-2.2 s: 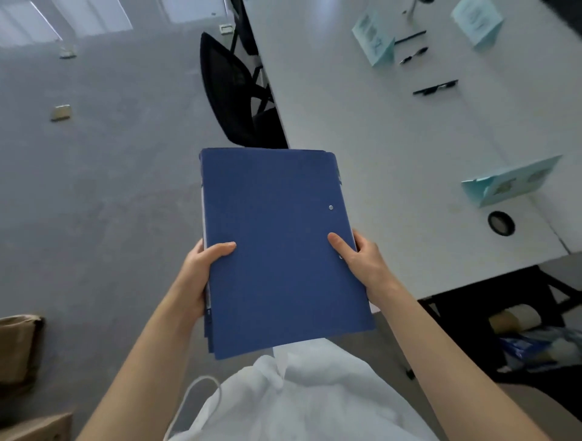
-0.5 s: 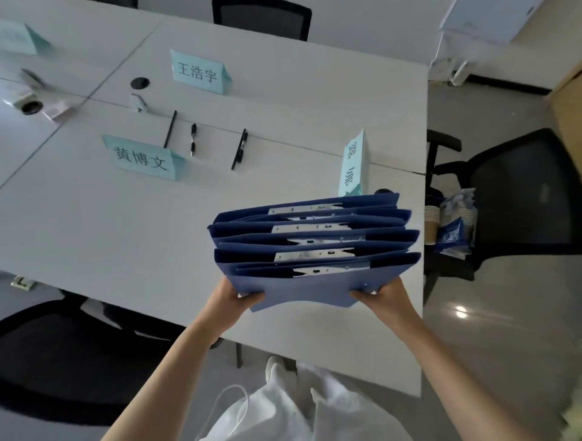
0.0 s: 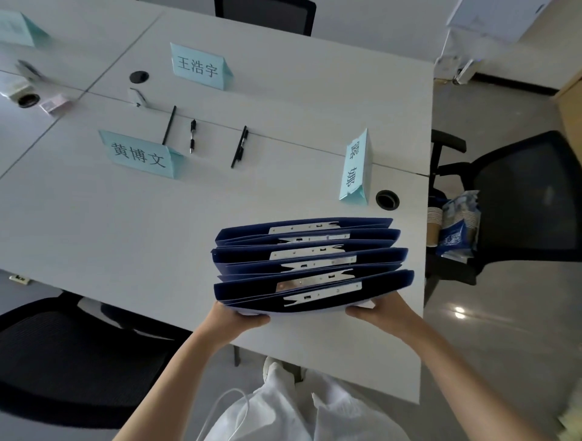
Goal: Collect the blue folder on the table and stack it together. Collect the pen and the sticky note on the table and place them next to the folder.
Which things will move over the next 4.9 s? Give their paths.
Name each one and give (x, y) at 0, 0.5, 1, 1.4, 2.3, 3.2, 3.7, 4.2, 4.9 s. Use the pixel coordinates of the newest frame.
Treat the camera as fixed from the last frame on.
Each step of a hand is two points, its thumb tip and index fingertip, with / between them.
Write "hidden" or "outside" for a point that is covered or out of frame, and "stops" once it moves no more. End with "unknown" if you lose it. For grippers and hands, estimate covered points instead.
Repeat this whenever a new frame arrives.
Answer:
stack of blue folders: (311, 266) (310, 268) (322, 259) (351, 289) (353, 298) stops
black click pen: (192, 136) (192, 136) (192, 136) (192, 136) (192, 136) (192, 136) (192, 136) (192, 136) (194, 122)
left hand: (266, 320)/(263, 298) (265, 308)/(263, 285) (276, 292)/(269, 265) (311, 293)/(305, 275) (323, 290)/(306, 283) (264, 286)/(258, 281) (155, 278)/(163, 269) (185, 168)/(193, 166) (190, 136)/(185, 126)
right hand: (345, 312)/(345, 278) (348, 298)/(351, 270) (356, 290)/(370, 256) (384, 297)/(391, 273) (383, 297)/(390, 295) (389, 284)/(393, 272) (256, 280)/(257, 272) (238, 172)/(238, 170) (246, 138)/(249, 140)

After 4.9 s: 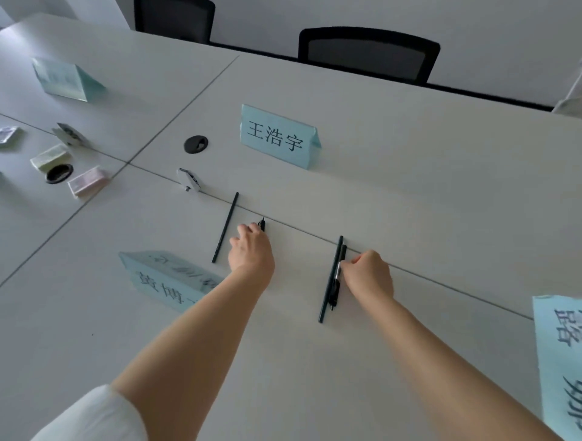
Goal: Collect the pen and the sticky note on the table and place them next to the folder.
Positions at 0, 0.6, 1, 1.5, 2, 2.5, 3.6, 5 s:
black click pen: (262, 225) (236, 197) (228, 211) (195, 218) outside hidden outside outside
black click pen: (336, 280) (327, 244) (313, 246) (294, 263) outside hidden outside (49, 170)
dark pencil: (226, 227) (231, 211) (234, 200) (202, 201) outside hidden outside outside
dark pencil: (330, 280) (330, 280) (308, 265) (300, 302) outside hidden outside (52, 192)
left hand: (254, 253)/(249, 232) (231, 214)/(231, 213) (218, 228)/(218, 227) (199, 220)/(199, 245) outside unknown
right hand: (345, 265)/(350, 268) (325, 249)/(332, 255) (312, 262)/(317, 269) (289, 281)/(293, 295) outside unknown

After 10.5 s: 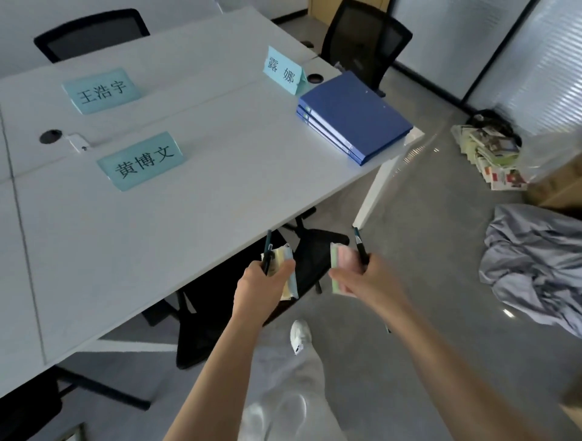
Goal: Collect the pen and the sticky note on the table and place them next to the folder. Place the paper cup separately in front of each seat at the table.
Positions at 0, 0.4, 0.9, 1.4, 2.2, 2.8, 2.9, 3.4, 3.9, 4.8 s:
black click pen: (266, 261) (272, 193) (275, 172) (274, 165) (289, 150) (318, 142) (319, 139) (319, 139) (319, 139) hidden
black click pen: (362, 253) (345, 163) (322, 140) (309, 142) (324, 129) (336, 140) (334, 136) (334, 136) (334, 136) hidden
dark pencil: (268, 244) (271, 181) (272, 164) (270, 158) (283, 145) (320, 137) (320, 134) (320, 134) (320, 134) hidden
dark pencil: (357, 237) (341, 158) (317, 140) (305, 143) (317, 131) (328, 145) (330, 149) (330, 149) (330, 149) hidden
yellow sticky note pad: (281, 266) (285, 191) (286, 165) stops
pink sticky note pad: (347, 264) (335, 171) (318, 144) (306, 145) (311, 152) stops
light blue sticky note pad: (291, 273) (293, 194) (292, 164) hidden hidden hidden hidden hidden hidden hidden
light green sticky note pad: (335, 268) (326, 175) (312, 147) (301, 146) hidden hidden hidden hidden hidden hidden
left hand: (289, 258)/(274, 272) (290, 182)/(276, 199) (291, 159)/(279, 175) (292, 151)/(276, 166) (296, 143)/(299, 144) (322, 132)/(323, 130) (320, 133)/(323, 130) (348, 110)/(352, 107) (412, 87)/(414, 84) (372, 60)/(361, 63)
right hand: (330, 270)/(349, 266) (324, 178)/(338, 172) (312, 148)/(323, 145) (305, 149)/(314, 144) (329, 131)/(327, 132) (339, 124)/(330, 128) (338, 123)/(329, 126) (377, 106)/(370, 108) (441, 82)/(434, 84) (377, 43)/(372, 46)

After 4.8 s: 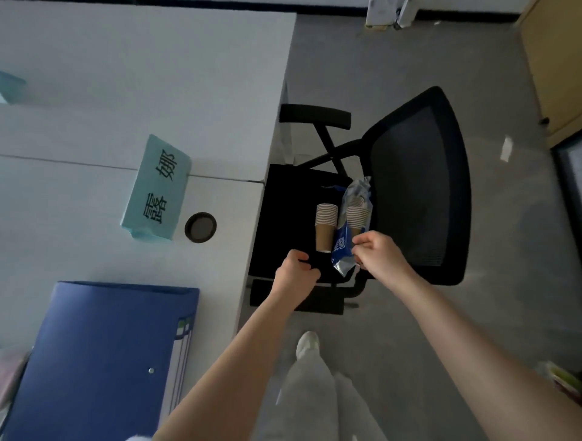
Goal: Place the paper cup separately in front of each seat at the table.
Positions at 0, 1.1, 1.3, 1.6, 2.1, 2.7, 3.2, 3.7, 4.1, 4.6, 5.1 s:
stack of brown paper cups: (326, 227) (324, 224) (323, 225) (319, 221) (300, 217) (240, 242) (218, 262) (204, 301) (180, 424) outside outside
brown paper cup: hidden hidden hidden hidden hidden (240, 205) (225, 176) (227, 183) (227, 183) (227, 183) hidden
left hand: (316, 269)/(306, 253) (332, 243)/(313, 231) (328, 245)/(310, 226) (327, 245)/(303, 203) (321, 243)/(286, 185) (270, 263)/(215, 209) (245, 253)/(172, 241) (226, 279)/(144, 296) (197, 381)/(104, 436) outside outside
right hand: (355, 246)/(351, 239) (333, 208)/(329, 213) (332, 208)/(327, 213) (327, 204)/(319, 207) (308, 193)/(300, 194) (234, 199)/(240, 209) (221, 188)/(220, 151) (253, 203)/(253, 171) (181, 325)/(172, 328) outside outside

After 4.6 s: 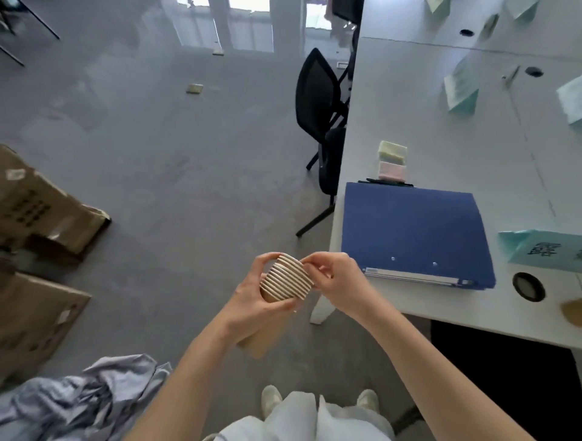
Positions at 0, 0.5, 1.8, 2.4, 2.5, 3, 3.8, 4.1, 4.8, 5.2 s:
stack of brown paper cups: (276, 296) (222, 230) (254, 36) (325, 20) (332, 16) (335, 19) outside outside outside outside
brown paper cup: hidden (233, 197) (292, 12) (388, 60) (394, 64) (396, 67) (378, 52) (378, 52) hidden hidden
left hand: (300, 305)/(287, 256) (241, 235)/(230, 200) (266, 40)/(269, 18) (334, 23)/(340, 6) (341, 20)/(347, 1) (344, 22)/(349, 6) outside outside outside outside
right hand: (304, 266)/(296, 265) (237, 204)/(243, 211) (298, 2)/(307, 26) (380, 62)/(399, 76) (386, 67)/(405, 79) (384, 72)/(398, 97) outside outside outside outside

